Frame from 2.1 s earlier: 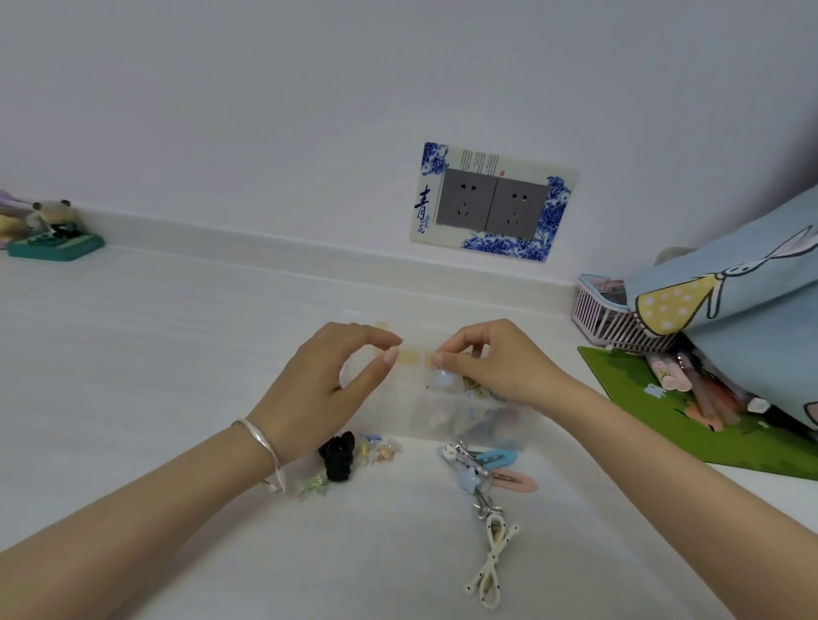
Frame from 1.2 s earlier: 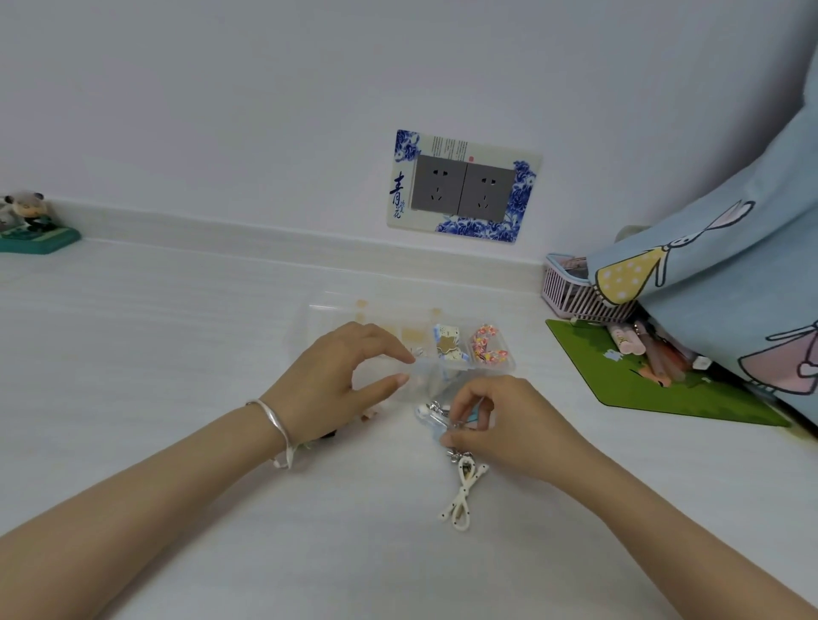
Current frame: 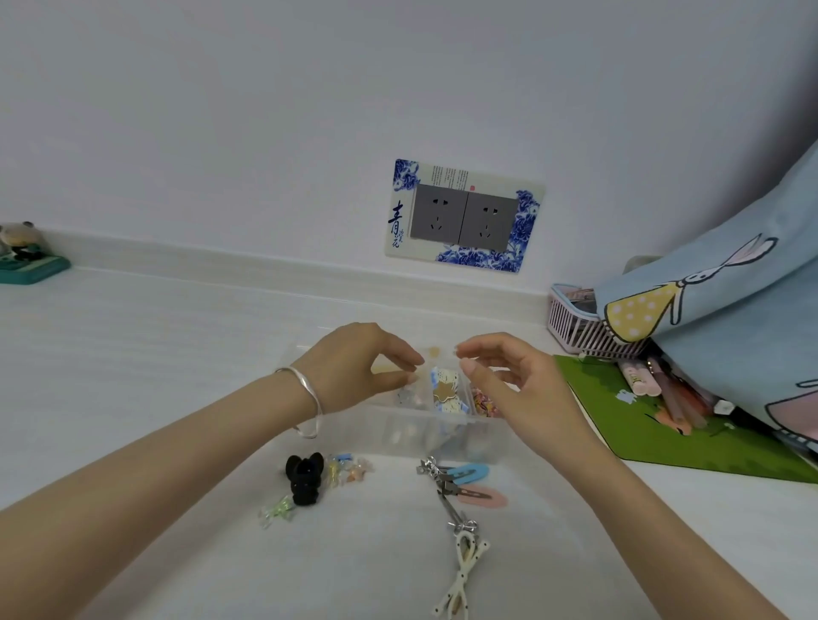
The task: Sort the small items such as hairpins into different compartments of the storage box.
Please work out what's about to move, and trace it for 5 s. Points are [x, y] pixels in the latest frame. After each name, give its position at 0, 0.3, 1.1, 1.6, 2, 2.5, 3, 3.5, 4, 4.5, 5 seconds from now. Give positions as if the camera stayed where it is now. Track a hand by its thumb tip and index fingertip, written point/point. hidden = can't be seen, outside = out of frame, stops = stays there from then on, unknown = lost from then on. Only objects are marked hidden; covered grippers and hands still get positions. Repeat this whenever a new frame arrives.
white dotted bow hair clip: [463, 575] [463, 575] [456, 575] [421, 441] [389, 366] [370, 397] hidden hidden hidden hidden hidden
pink oval hair clip: [479, 496] [479, 496] [479, 496] [479, 496] [479, 496] [479, 496] [471, 493] [424, 460] [376, 379] [372, 395] [376, 398]
blue oval hair clip: [465, 474] [465, 474] [465, 474] [465, 474] [465, 474] [465, 474] [465, 474] [465, 474] [465, 474] [465, 474] [420, 497]
left hand: [414, 372]/[425, 361] [421, 374]/[436, 364] [399, 489]/[418, 456] [351, 415]/[370, 389] [347, 377]/[362, 353] [346, 381]/[358, 353] [397, 439]/[412, 416] [397, 452]/[413, 431] [370, 354]/[371, 349] [382, 387]/[380, 389] [360, 394]/[367, 385]
right hand: [464, 360]/[458, 350] [469, 362]/[461, 354] [467, 572]/[457, 544] [443, 441]/[440, 426] [401, 347]/[403, 339] [372, 377]/[361, 375] [468, 501]/[451, 478] [433, 476]/[416, 449] [391, 383]/[394, 331] [433, 381]/[428, 349] [411, 480]/[398, 455]

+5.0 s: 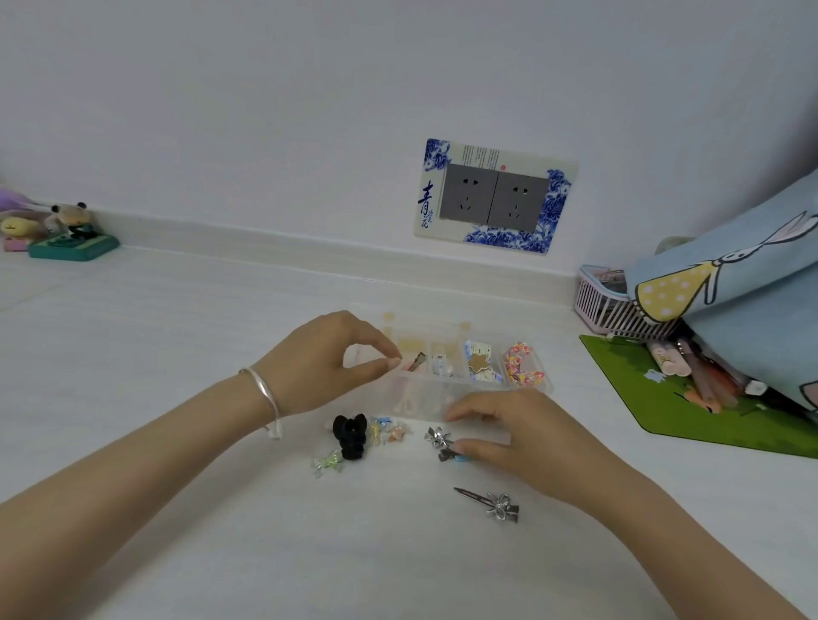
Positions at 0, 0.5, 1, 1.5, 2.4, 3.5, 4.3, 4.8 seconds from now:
pink oval hair clip: [415, 364] [415, 364] [418, 359] [415, 392] stops
blue oval hair clip: [458, 455] [455, 424] [469, 416] [430, 343] [401, 392] stops
silver bow hair clip: [438, 438] [438, 438] [438, 438] [438, 438] [431, 440] [414, 359] [416, 373] hidden
silver bow hair clip: [495, 505] [495, 505] [495, 505] [495, 505] [495, 505] [495, 505] [493, 500] [436, 342]
left hand: [402, 360]/[406, 353] [417, 355]/[417, 346] [430, 336]/[426, 337] [393, 335]/[397, 324] [389, 355]/[409, 363] [373, 342]/[402, 346] [379, 346]/[405, 356] [352, 318]/[384, 325]
right hand: [449, 440]/[436, 418] [452, 428]/[431, 416] [465, 404]/[456, 394] [437, 326]/[445, 318] [431, 443]/[419, 417] [403, 341]/[405, 345] [487, 522]/[491, 493] [443, 337]/[434, 324]

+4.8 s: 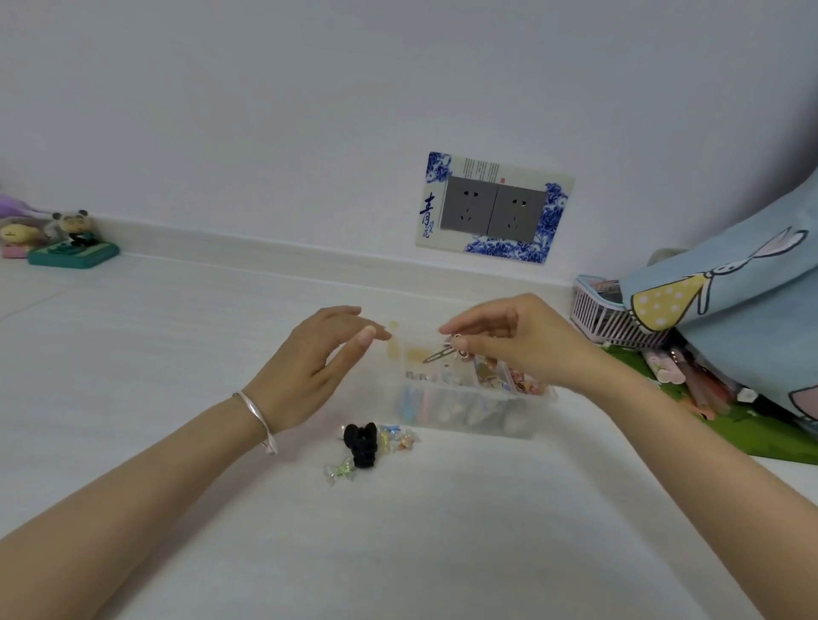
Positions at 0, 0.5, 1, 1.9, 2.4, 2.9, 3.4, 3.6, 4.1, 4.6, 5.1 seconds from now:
silver bow hair clip: [447, 350] [417, 375] hidden hidden hidden hidden hidden hidden hidden hidden hidden
large black claw clip: [362, 445] [362, 445] [362, 441] [380, 373] stops
small green butterfly clip: [340, 470] [340, 470] [340, 470] [340, 470] [345, 463] [346, 410] [377, 332] [387, 356] hidden hidden hidden
small orange butterfly clip: [405, 441] [405, 441] [405, 441] [405, 441] [406, 444] [390, 345] hidden hidden hidden hidden hidden
small blue butterfly clip: [392, 431] [392, 431] [392, 431] [392, 431] [392, 431] [392, 431] [392, 431] [392, 431] [392, 431] [398, 435] [392, 355]
left hand: [366, 327]/[394, 333] [347, 301]/[379, 314] [342, 301]/[373, 314] [351, 308]/[371, 317] [355, 472]/[361, 444] [341, 411]/[354, 404] [374, 332]/[376, 322] [391, 348]/[387, 340] [365, 383]/[367, 377] [359, 443]/[380, 425] [344, 432]/[368, 422]
right hand: [452, 346]/[443, 332] [422, 331]/[414, 326] [353, 459]/[344, 425] [393, 350]/[392, 333] [401, 448]/[388, 434] [388, 349]/[387, 346] [425, 347]/[415, 347] [428, 373]/[415, 371] [398, 431]/[375, 405] [400, 435]/[378, 424] [403, 361]/[390, 342]

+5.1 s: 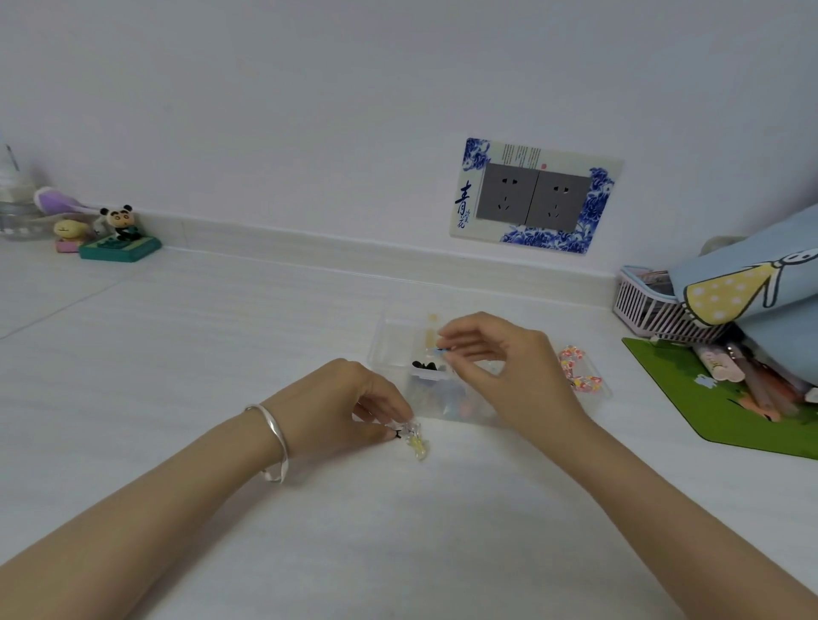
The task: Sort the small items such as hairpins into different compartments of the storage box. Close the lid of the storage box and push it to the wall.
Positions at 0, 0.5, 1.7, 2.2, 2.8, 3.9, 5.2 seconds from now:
small yellow butterfly clip: [418, 446] [418, 446] [460, 365] [433, 356] hidden hidden hidden
tiny black hair clip: [397, 433] [396, 424] [397, 356] hidden hidden hidden hidden
small clear purple clip: [410, 431] [410, 431] [410, 431] [407, 429] [428, 408] hidden hidden
left hand: [391, 428]/[414, 418] [380, 419]/[407, 412] [397, 360]/[403, 351] [406, 439]/[422, 410] [424, 417]/[435, 408] [432, 310]/[383, 303] [435, 371]/[440, 340]
right hand: [451, 357]/[439, 337] [452, 379]/[437, 367] [456, 375]/[461, 375] [440, 346]/[437, 350] [486, 383]/[477, 375] [549, 331]/[550, 339] [537, 398]/[528, 359]

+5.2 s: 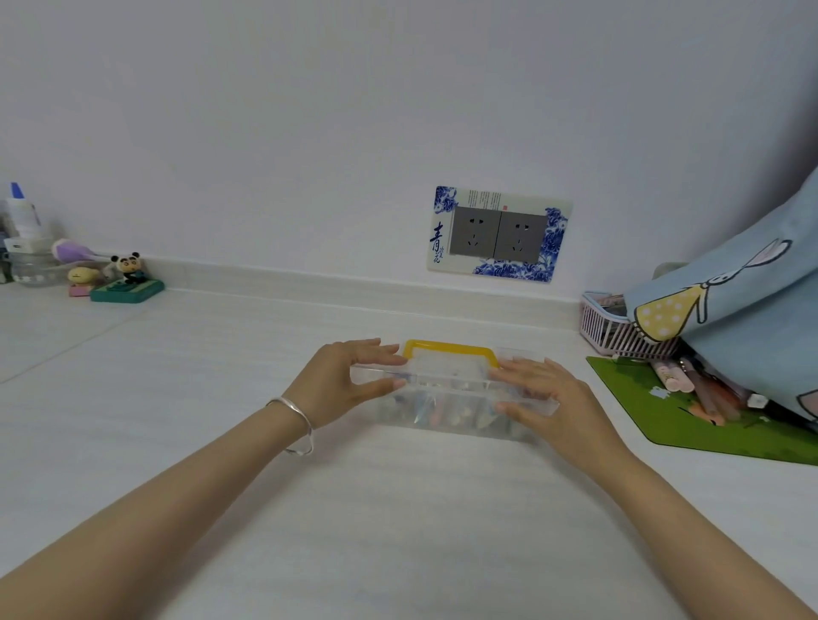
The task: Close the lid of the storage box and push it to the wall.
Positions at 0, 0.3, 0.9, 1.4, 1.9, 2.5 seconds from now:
clear storage box with yellow handle: [447, 389] [447, 391] [459, 379] [513, 355] [530, 327] [526, 318]
left hand: [403, 386]/[408, 360] [402, 389]/[409, 359] [419, 372]/[375, 318] [483, 344]/[445, 307] [503, 322]/[489, 293] [502, 312]/[490, 285]
right hand: [493, 407]/[484, 374] [492, 408]/[485, 370] [502, 390]/[540, 340] [555, 360]/[573, 327] [584, 326]/[577, 306] [571, 318]/[570, 297]

